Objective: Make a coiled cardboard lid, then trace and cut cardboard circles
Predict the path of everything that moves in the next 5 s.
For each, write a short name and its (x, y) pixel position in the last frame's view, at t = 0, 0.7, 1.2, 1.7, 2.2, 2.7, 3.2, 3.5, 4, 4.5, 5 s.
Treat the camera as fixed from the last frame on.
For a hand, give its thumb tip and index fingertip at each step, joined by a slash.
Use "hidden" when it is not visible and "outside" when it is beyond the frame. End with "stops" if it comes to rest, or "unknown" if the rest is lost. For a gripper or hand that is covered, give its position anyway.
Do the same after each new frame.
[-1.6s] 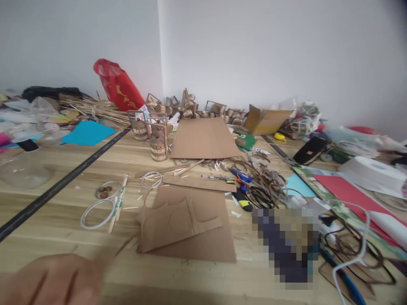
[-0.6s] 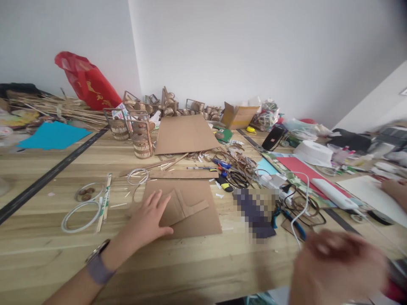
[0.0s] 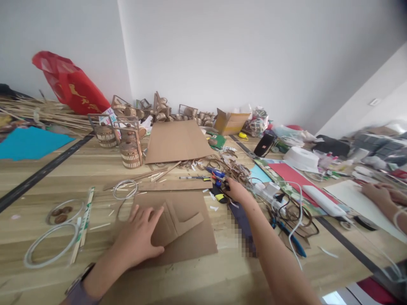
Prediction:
cardboard scrap with traced circles: (163, 222) (154, 186) (147, 196) (152, 204) (154, 206) (155, 207) (157, 196) (158, 194) (109, 233) (108, 236) (124, 237)
black-handled scissors: (223, 195) (212, 206) (207, 210) (250, 214) (247, 208) (250, 199) (207, 214) (206, 216) (197, 246) (188, 253) (184, 250)
left hand: (157, 243)/(162, 208) (165, 209)/(164, 184) (156, 210)/(145, 192) (158, 216)/(148, 197) (160, 220)/(153, 199) (161, 223)/(156, 202) (169, 225)/(170, 205) (187, 246)/(176, 265) (154, 222)/(155, 248) (154, 227)/(158, 248) (165, 237)/(162, 238)
right hand: (222, 180)/(224, 177) (220, 194)/(207, 189) (209, 209)/(200, 203) (239, 211)/(243, 206) (242, 206)/(242, 198) (236, 193)/(244, 188) (192, 205)/(200, 211) (192, 205)/(200, 215) (185, 233)/(180, 225) (182, 259)/(174, 248) (181, 250)/(165, 253)

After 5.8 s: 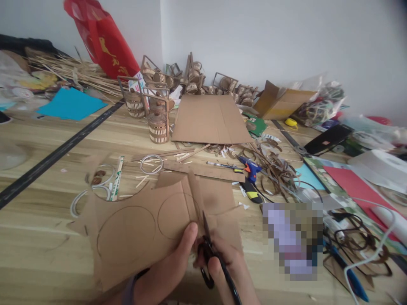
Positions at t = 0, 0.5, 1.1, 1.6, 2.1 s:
cardboard scrap with traced circles: (153, 227) (155, 229) (159, 228) (162, 230) (166, 230)
black-handled scissors: (212, 253) (214, 253) (217, 255) (219, 252) (221, 251)
left hand: (192, 228)/(188, 228) (187, 228)/(182, 227) (196, 235)/(190, 234) (197, 240)/(189, 237) (197, 245)/(193, 234)
right hand: (212, 260)/(197, 260) (212, 264)/(204, 266) (215, 262)/(203, 238) (219, 256)/(209, 216) (219, 254)/(214, 213)

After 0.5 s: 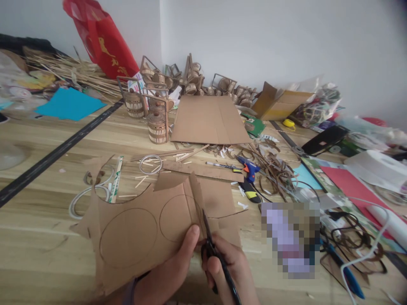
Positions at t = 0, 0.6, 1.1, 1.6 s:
cardboard scrap with traced circles: (155, 229) (159, 228) (162, 230) (166, 230)
left hand: (186, 227)/(181, 227) (196, 234)/(190, 234) (196, 240)/(188, 236) (197, 245)/(193, 234)
right hand: (211, 263)/(203, 265) (214, 261)/(202, 238) (218, 255)/(209, 216) (218, 253)/(213, 213)

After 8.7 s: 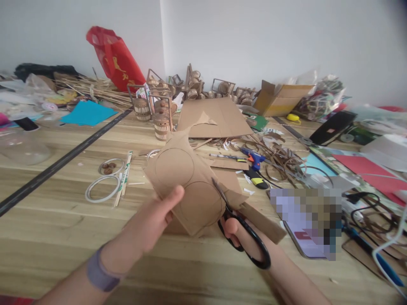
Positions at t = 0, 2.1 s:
cardboard scrap with traced circles: (188, 182) (190, 220)
left hand: (182, 181)/(190, 178) (179, 206)/(158, 213)
right hand: (222, 224)/(222, 221) (225, 221)/(242, 246)

